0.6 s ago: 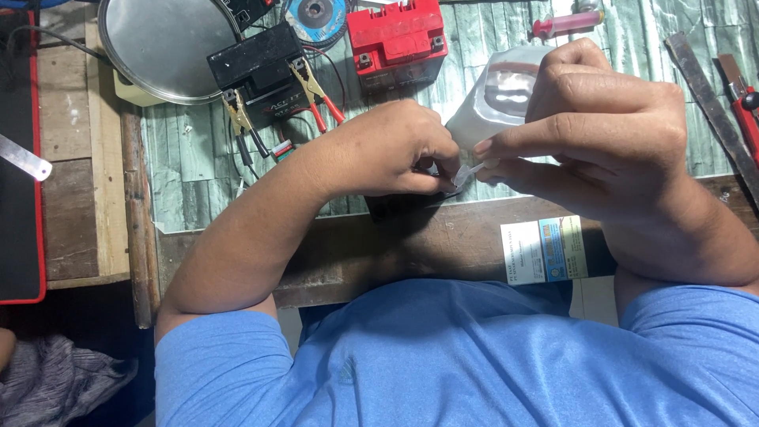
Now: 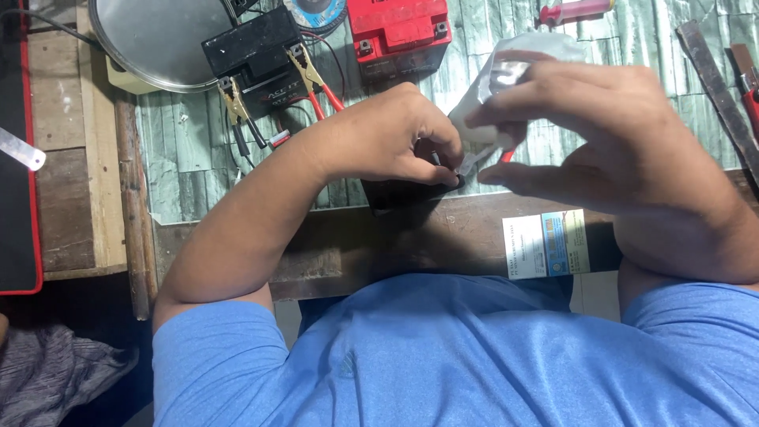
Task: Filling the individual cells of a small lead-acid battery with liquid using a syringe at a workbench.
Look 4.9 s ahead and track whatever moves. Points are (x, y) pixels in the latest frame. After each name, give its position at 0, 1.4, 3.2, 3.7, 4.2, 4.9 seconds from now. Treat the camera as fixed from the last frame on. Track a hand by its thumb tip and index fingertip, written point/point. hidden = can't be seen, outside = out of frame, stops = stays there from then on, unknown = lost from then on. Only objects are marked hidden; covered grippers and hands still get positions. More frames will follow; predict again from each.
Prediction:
clear plastic syringe: (486, 149) (503, 120) hidden hidden hidden (625, 81)
left hand: (452, 181)/(449, 176) (437, 160)/(442, 150) (435, 153)/(435, 146) (436, 153)/(435, 147) (429, 129)/(445, 128) (444, 156)/(416, 139)
right hand: (482, 179)/(482, 119) (489, 152)/(492, 69) unknown

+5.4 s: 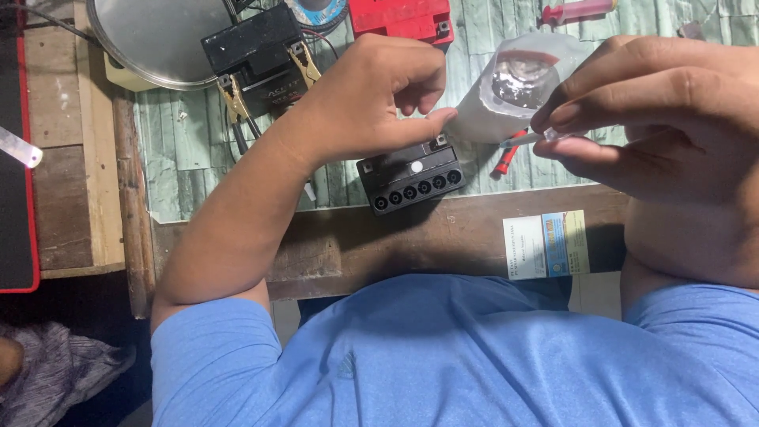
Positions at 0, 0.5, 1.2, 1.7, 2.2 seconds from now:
clear plastic syringe: (540, 136) (521, 144) (504, 162) (500, 161) (489, 157)
left hand: (450, 115)/(417, 108) (465, 111)/(459, 104) (463, 127)/(420, 119) (465, 121)/(409, 126) (465, 125)/(411, 128)
right hand: (535, 148)/(566, 110) (528, 156)/(548, 124) (519, 177)/(523, 147) (522, 178)/(519, 149) (514, 173)/(507, 140)

